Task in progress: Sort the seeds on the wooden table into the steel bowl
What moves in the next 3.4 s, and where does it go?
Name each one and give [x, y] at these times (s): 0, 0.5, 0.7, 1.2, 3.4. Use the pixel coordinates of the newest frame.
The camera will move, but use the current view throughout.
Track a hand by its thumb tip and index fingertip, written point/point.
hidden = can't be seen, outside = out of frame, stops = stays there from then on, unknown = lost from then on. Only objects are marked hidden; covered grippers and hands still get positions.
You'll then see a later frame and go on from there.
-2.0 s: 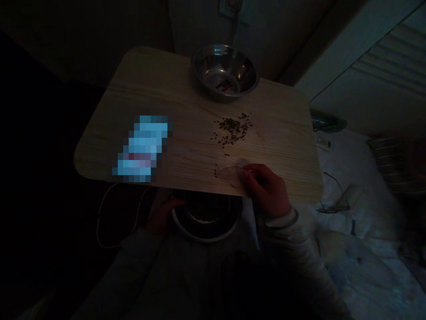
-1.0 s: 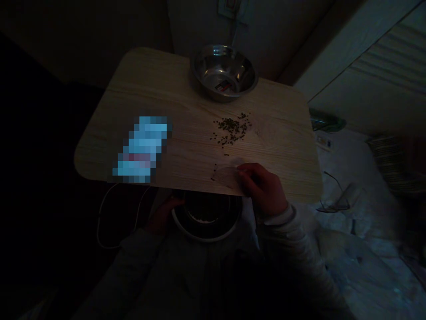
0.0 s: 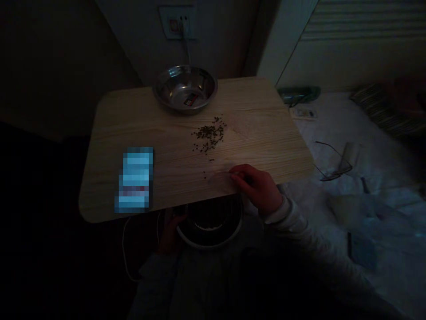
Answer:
clear plastic scraper: [221, 180] [215, 181] [221, 178] [219, 175] [216, 173]
right hand: [230, 178]/[226, 176] [223, 183]/[220, 178] [231, 178]/[228, 175] [228, 175]/[225, 173] [224, 171]/[221, 169]

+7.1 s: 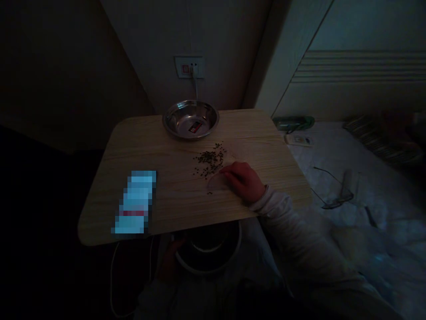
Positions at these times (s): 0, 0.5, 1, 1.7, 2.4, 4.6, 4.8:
clear plastic scraper: [216, 180] [218, 188] [200, 199] [197, 204] [205, 199] [237, 156] [236, 156]
right hand: [225, 174]/[218, 174] [227, 181]/[219, 180] [206, 193]/[200, 191] [203, 197]/[198, 196] [214, 199]/[209, 198] [245, 157]/[243, 151] [245, 156]/[242, 150]

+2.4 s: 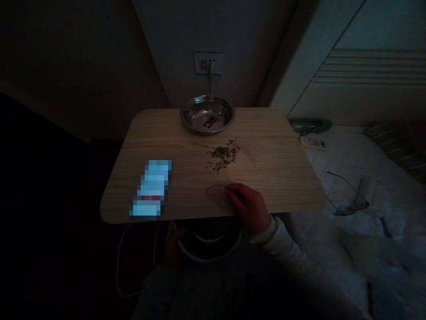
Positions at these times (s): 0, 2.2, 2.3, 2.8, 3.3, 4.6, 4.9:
clear plastic scraper: [217, 191] [250, 153] [249, 153] [246, 175] [247, 171] stops
white-rimmed bowl with steel bowl of seeds inside: [208, 239] [209, 235] [210, 235] [210, 234] hidden hidden [222, 252]
right hand: [226, 192]/[220, 190] [257, 154]/[256, 148] [258, 154]/[256, 148] [257, 180]/[251, 177] [261, 181]/[250, 174] stops

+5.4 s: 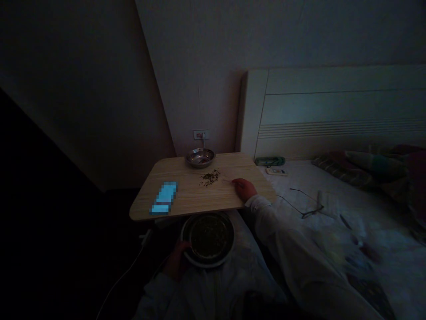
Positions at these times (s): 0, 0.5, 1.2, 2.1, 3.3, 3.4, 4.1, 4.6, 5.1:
clear plastic scraper: [227, 180] [219, 176] [214, 182] [210, 190] [219, 191] stops
left hand: [192, 244]/[190, 241] [192, 246]/[192, 237] [194, 246]/[196, 231] [193, 244]/[195, 238] [192, 243]/[195, 231] [192, 244]/[194, 231] [192, 245]/[196, 234] [192, 244]/[196, 233] [195, 244]/[201, 231]
right hand: [236, 185]/[231, 183] [223, 179]/[220, 176] [220, 182]/[217, 179] [218, 189]/[214, 187] [227, 191]/[224, 190] stops

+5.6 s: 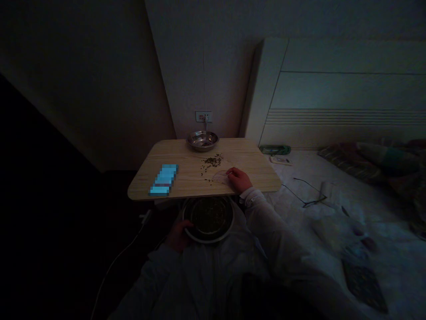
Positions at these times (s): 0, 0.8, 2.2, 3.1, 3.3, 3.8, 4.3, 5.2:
clear plastic scraper: [220, 177] [219, 178] [218, 179] [213, 179] [210, 176] [209, 182] [209, 185] [211, 176]
right hand: [229, 176]/[226, 176] [228, 177]/[225, 177] [227, 179]/[222, 178] [220, 179]/[216, 176] [217, 176]/[212, 174] [217, 181]/[212, 178] [217, 185]/[211, 183] [219, 175]/[214, 173]

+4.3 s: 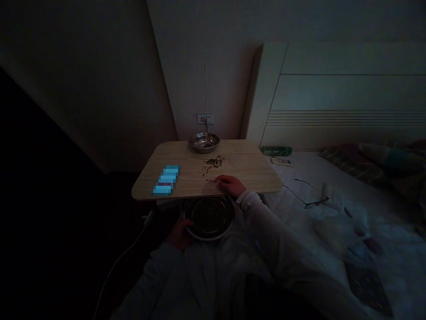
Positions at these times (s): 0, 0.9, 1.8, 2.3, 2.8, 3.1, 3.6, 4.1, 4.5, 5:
clear plastic scraper: [210, 186] [213, 177] [212, 180] [211, 179] [211, 183] [211, 184] [212, 181] [214, 176] [212, 179] [211, 183]
right hand: [218, 186]/[213, 184] [221, 175]/[216, 174] [220, 179]/[216, 178] [220, 179]/[216, 178] [219, 181]/[215, 180] [219, 182]/[215, 182] [220, 181]/[216, 179] [222, 177]/[218, 175] [221, 179]/[216, 177] [220, 181]/[215, 180]

